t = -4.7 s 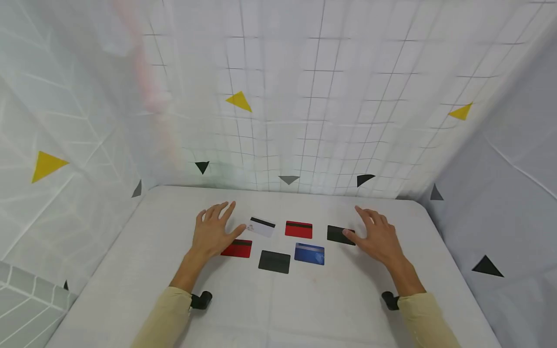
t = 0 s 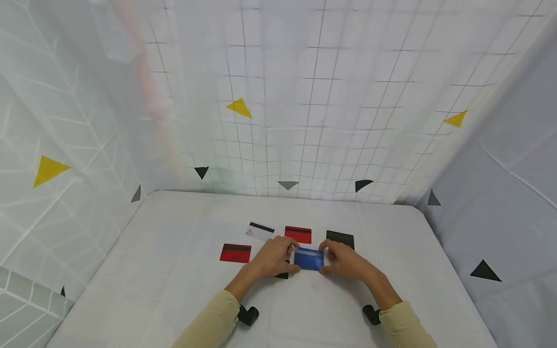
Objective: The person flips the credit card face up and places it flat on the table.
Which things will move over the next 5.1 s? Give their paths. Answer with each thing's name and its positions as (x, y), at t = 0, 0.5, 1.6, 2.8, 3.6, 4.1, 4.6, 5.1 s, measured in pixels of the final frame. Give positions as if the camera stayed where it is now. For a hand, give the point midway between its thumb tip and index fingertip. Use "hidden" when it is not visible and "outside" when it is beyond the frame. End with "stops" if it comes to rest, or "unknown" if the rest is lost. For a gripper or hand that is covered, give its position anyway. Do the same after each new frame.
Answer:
left hand: (305, 259) (306, 259) (306, 259) (309, 263) (313, 263) stops
right hand: (325, 261) (326, 264) (327, 259) (321, 254) (317, 256) stops

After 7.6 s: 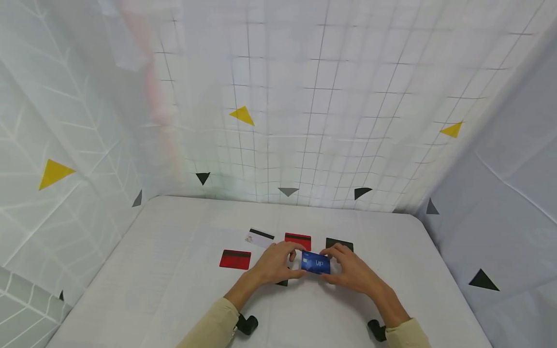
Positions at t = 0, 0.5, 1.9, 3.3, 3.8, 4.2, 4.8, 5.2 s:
blue credit card: (315, 263) (317, 264) (315, 275) (316, 276) stops

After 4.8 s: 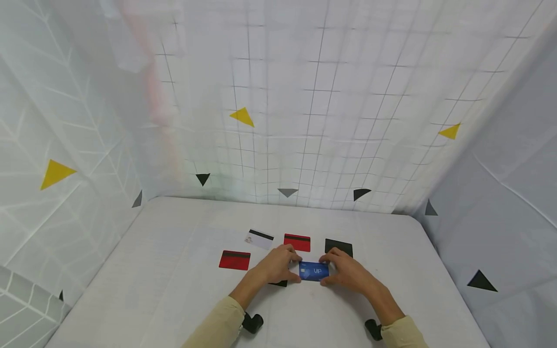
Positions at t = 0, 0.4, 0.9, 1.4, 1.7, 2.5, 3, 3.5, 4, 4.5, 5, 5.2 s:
left hand: (307, 272) (308, 272) (304, 269) (291, 264) (282, 265) (268, 271) stops
right hand: (324, 274) (325, 274) (322, 269) (306, 269) (298, 272) (292, 274) (292, 278) stops

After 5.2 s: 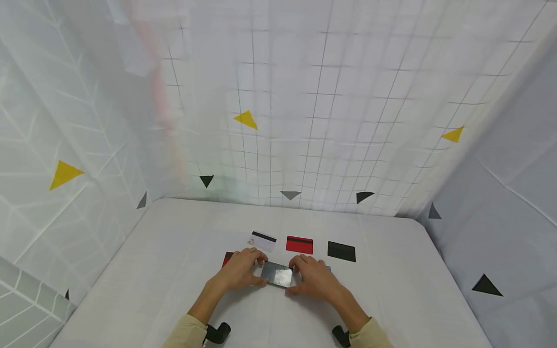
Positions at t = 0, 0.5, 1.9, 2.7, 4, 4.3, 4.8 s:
left hand: (272, 273) (275, 273) (278, 276) (285, 279) (285, 278) stops
right hand: (294, 281) (296, 279) (293, 271) stops

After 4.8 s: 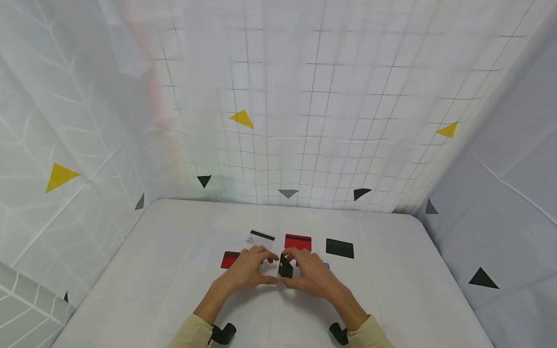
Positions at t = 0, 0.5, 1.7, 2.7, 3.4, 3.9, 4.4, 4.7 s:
right hand: (288, 268) (289, 269) (289, 270) (298, 271) stops

